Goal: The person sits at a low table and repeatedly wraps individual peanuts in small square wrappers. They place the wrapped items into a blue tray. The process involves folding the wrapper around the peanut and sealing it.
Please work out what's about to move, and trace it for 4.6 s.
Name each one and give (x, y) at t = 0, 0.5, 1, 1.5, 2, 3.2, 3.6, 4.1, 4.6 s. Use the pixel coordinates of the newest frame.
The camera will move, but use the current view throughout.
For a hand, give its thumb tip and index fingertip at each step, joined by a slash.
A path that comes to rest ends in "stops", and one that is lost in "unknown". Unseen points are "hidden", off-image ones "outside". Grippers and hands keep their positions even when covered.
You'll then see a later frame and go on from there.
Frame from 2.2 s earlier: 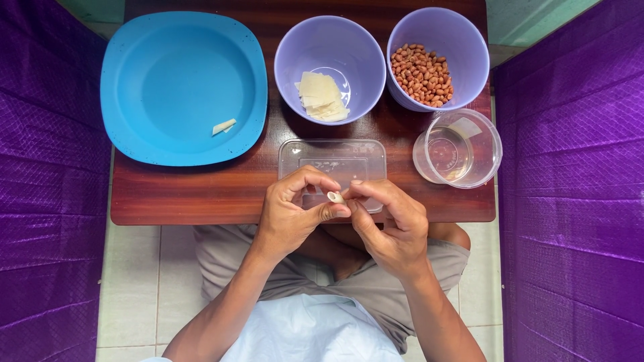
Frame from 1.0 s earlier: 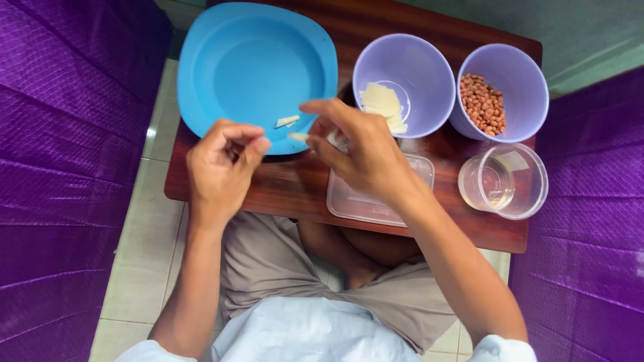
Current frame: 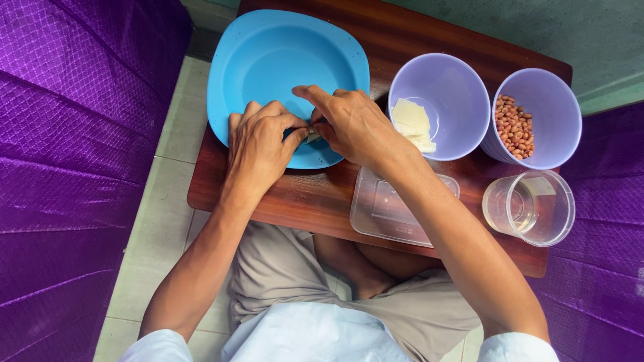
left hand: (304, 132)/(303, 131) (303, 130)/(302, 129) (306, 128)/(304, 128) (328, 133)/(325, 132) (391, 205)/(386, 168) (382, 208)/(378, 183) (384, 208)/(378, 182) (386, 210)/(383, 180) (391, 214)/(385, 181)
right hand: (322, 129)/(296, 96) (323, 130)/(295, 96) (328, 118)/(303, 97) (426, 124)/(416, 102) (446, 209)/(447, 197) (456, 224)/(446, 216) (458, 221)/(447, 211) (457, 211)/(443, 199) (438, 217)/(423, 214)

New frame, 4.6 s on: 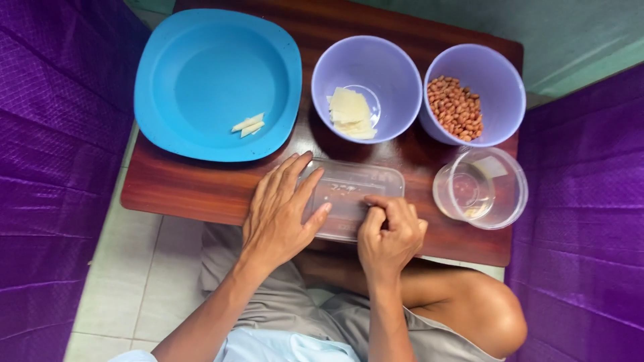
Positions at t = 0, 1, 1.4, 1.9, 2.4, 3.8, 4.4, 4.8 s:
square white wrapper: hidden hidden hidden (363, 87) (364, 75) (352, 199) stops
left hand: (329, 206)/(321, 172) (342, 72)/(355, 44) (336, 35)/(350, 16) (350, 85)/(364, 62) (356, 72)/(356, 80) (341, 209)/(341, 201) (343, 210)/(343, 202) (356, 215)/(353, 205)
right hand: (382, 207)/(364, 204) (379, 104)/(372, 98) (355, 106)/(355, 105) (382, 83)/(372, 82) (390, 81)/(376, 57) (360, 210)/(361, 204) (370, 212)/(365, 201) (387, 213)/(376, 205)

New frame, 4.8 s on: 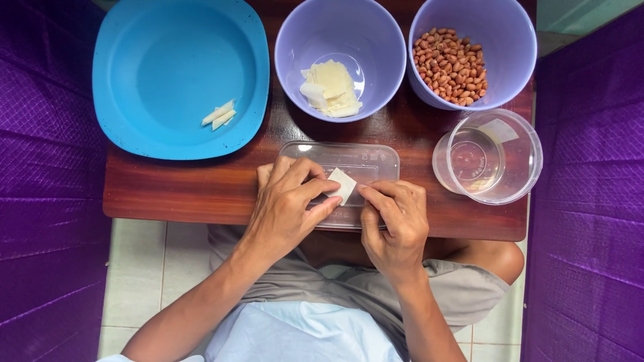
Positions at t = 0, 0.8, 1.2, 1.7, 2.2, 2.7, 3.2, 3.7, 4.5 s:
left hand: (340, 201)/(337, 190) (342, 193)/(339, 186) (328, 181)/(333, 173) (398, 122)/(406, 104) (385, 106)/(404, 81) (417, 74)/(422, 69) (413, 72)/(433, 72) (413, 74)/(430, 68) (321, 188)/(330, 183)
right hand: (373, 197)/(360, 189) (368, 195)/(356, 189) (361, 195)/(361, 198) (433, 127)/(440, 104) (430, 108)/(440, 109) (439, 69)/(430, 56) (488, 61)/(476, 58) (453, 66)/(456, 70) (349, 197)/(341, 194)

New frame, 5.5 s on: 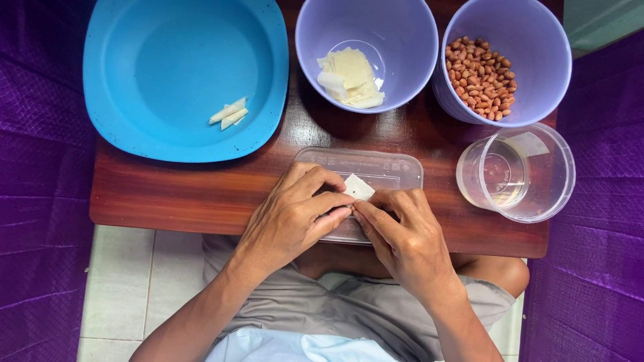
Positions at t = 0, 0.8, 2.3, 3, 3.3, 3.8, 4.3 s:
left hand: (348, 208)/(352, 201) (354, 207)/(353, 205) (355, 214)/(353, 209) (344, 205)/(351, 186) (346, 209)/(348, 200) (351, 203)/(349, 199) (349, 203)/(347, 194)
right hand: (362, 214)/(357, 199) (369, 212)/(363, 199) (371, 222)/(364, 218) (366, 212)/(362, 207) (363, 205)/(363, 201) (366, 201)/(362, 196) (366, 199)/(362, 197)

